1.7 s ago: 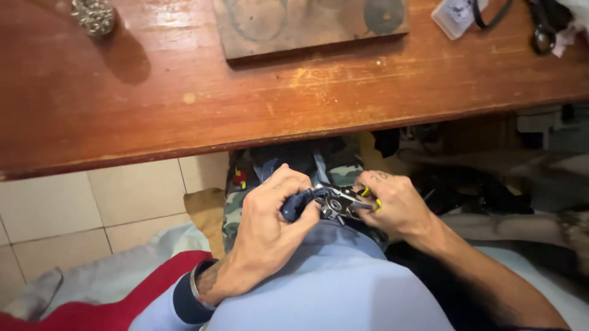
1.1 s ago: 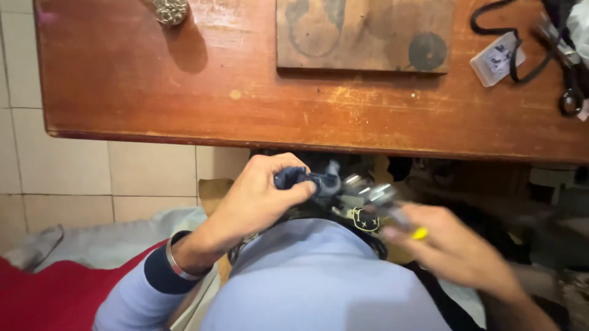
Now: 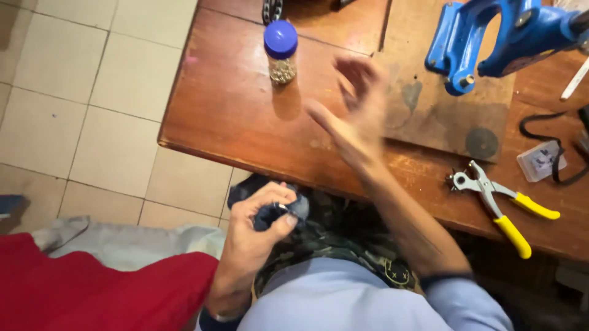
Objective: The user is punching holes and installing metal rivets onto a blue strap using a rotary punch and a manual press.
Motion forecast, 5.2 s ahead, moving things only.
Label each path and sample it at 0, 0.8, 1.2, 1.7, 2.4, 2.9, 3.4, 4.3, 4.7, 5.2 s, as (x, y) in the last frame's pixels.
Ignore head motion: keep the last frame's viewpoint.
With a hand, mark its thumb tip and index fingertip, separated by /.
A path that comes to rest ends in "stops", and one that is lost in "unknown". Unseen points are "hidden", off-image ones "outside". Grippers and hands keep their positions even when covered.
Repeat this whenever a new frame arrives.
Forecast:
blue denim piece with straps: (271, 204) (299, 217) (295, 220) (282, 218) (269, 214) (269, 213) (271, 210) (274, 205) (272, 203) (267, 198)
small clear jar: (282, 64) (335, 84) (326, 72) (321, 74) (314, 78) (317, 75) (347, 19) (340, 6) stops
blue jar lid: (281, 38) (335, 64) (323, 49) (330, 17) (319, 12) stops
bunch of metal rivets: (283, 72) hidden hidden hidden (311, 82) (308, 85) (309, 80) (291, 77) (302, 78) (302, 83)
left hand: (293, 221)/(290, 210) (303, 235)/(302, 229) (295, 238)/(295, 233) (287, 235)/(285, 227) (281, 235)/(280, 225) (281, 232)/(280, 222) (281, 231)/(280, 222) (282, 223)/(279, 214) (285, 222)/(283, 214) (273, 211)/(272, 204)
right hand: (310, 110)/(354, 64) (310, 73)/(348, 53) (322, 53)/(332, 33) (322, 18)/(344, 8) (323, 68)/(309, 46) (343, 71)/(299, 69) (341, 44)/outside (268, 124)/(282, 72) (266, 111)/(286, 56) (334, 118)/(337, 108)

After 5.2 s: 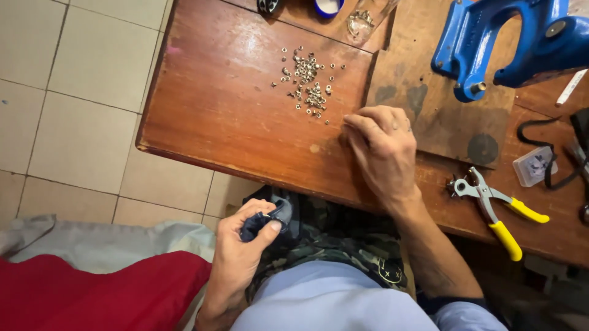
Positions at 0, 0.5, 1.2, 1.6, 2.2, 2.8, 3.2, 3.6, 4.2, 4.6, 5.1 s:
blue denim piece with straps: (271, 211) (270, 215) (264, 215) (273, 213) (291, 215) (327, 244) (325, 262) (330, 262) (332, 244) (336, 243) (326, 239)
metal rivet post: hidden hidden (336, 114) (337, 114) (374, 198) (333, 225) (326, 241) (331, 248) (374, 249) (370, 260) (356, 256)
left hand: (278, 226)/(276, 217) (275, 228)/(273, 220) (277, 227)/(272, 217) (284, 227)/(278, 218) (313, 231)/(306, 220) (341, 268)/(339, 251) (340, 274)/(339, 256) (340, 275)/(334, 263) (338, 261)/(331, 252) (346, 254)/(339, 247) (349, 263)/(342, 255)
right hand: (347, 129)/(352, 119) (329, 113)/(333, 104) (341, 116)/(343, 110) (346, 115)/(347, 109) (377, 203)/(382, 196) (341, 229)/(348, 221) (337, 237)/(351, 229) (342, 245)/(366, 236) (382, 250)/(408, 246) (367, 264)/(400, 286) (354, 261)/(388, 289)

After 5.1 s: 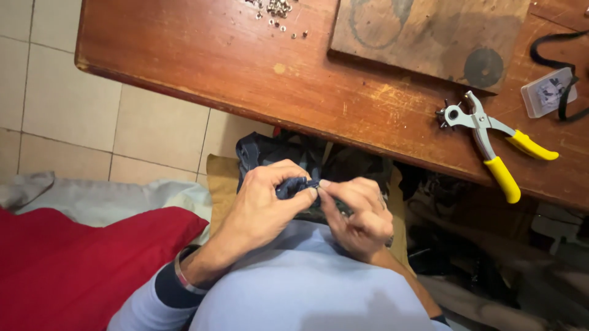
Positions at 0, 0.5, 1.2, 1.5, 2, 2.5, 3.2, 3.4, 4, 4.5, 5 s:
blue denim piece with straps: (285, 167) (284, 166) (285, 165) (284, 165) (285, 164) (288, 165) (313, 180) (314, 178) (332, 179) stops
metal rivet post: (318, 185) (315, 193) (315, 201) hidden hidden hidden hidden hidden hidden hidden hidden
left hand: (311, 193)/(306, 186) (306, 201)/(305, 192) (309, 211)/(309, 199) (310, 211)/(311, 201) (311, 211)/(310, 203) (299, 218)/(312, 198) (317, 229)/(332, 221) (325, 239)/(339, 223) (320, 241)/(346, 232) (320, 251)/(348, 240) (322, 246)/(346, 244)
right hand: (317, 191)/(352, 219) (314, 200)/(347, 221) (320, 207)/(348, 186) (322, 209)/(320, 184) (320, 210)/(322, 199) (323, 212)/(325, 202) (342, 224)/(355, 229) (343, 221)/(355, 228) (348, 236)/(361, 236) (351, 233)/(363, 232) (352, 235)/(364, 237)

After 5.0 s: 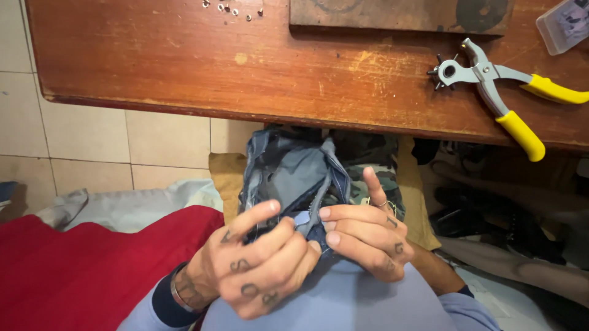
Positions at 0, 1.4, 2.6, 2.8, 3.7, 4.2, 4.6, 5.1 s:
blue denim piece with straps: (296, 179) (230, 187) (190, 152) (200, 153) (243, 172) (249, 171) (249, 171) (259, 169)
metal rivet cap: hidden hidden hidden (256, 183) (284, 206) (287, 212) stops
left hand: (292, 251)/(315, 247) (256, 235)/(247, 221) (218, 194)/(217, 184) (231, 199)/(237, 194) (260, 221)/(274, 208) (263, 223)/(277, 213) (263, 223)/(277, 213) (266, 216)/(282, 212)
right hand: (332, 231)/(339, 234) (270, 215)/(268, 217) (241, 104)/(238, 98) (258, 175)/(256, 177) (287, 202)/(285, 207) (292, 206)/(292, 214) (288, 208)/(289, 214) (293, 209)/(288, 212)

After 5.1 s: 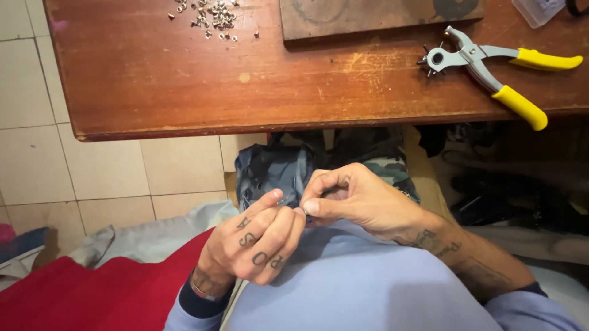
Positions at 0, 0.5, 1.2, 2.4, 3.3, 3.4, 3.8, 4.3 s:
blue denim piece with straps: (274, 173) (284, 181) (299, 169) (309, 162) (324, 158) (325, 158) (315, 169) (317, 177)
metal rivet cap: (305, 211) (310, 214) (317, 202) (328, 190) hidden hidden hidden hidden
left hand: (286, 215)/(300, 209) (294, 220)/(307, 215) (304, 216)/(315, 200) (316, 199)/(327, 186) (326, 167)/(336, 154) (330, 164)/(333, 155) (326, 163)/(324, 145) (325, 183)/(323, 167)
right hand: (310, 206)/(306, 211) (319, 214)/(314, 219) (328, 199)/(323, 205) (338, 184)/(328, 194) (347, 158)/(338, 164) (345, 157)/(339, 158) (343, 151)/(333, 149) (342, 184)/(344, 169)

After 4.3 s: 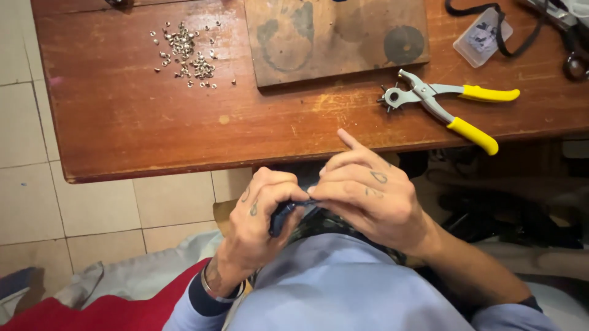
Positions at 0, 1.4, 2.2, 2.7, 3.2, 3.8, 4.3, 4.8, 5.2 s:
blue denim piece with straps: (294, 198) (296, 190) (318, 213) (335, 143) (346, 88) (283, 21) (281, 20) (281, 15) (302, 32)
left hand: (304, 203)/(299, 189) (306, 220)/(302, 204) (320, 191)/(331, 169) (346, 34)/(350, 17) (316, 9)/outside (344, 41)/(351, 30) (336, 37)/(344, 20) (350, 26)/(364, 11) (391, 33)/(410, 1)
right hand: (318, 203)/(317, 190) (317, 211)/(324, 201) (348, 171)/(357, 169) (363, 32)/(369, 18) (409, 9)/outside (362, 42)/(366, 31) (360, 33)/(364, 18) (388, 23)/(382, 9) (424, 4)/outside

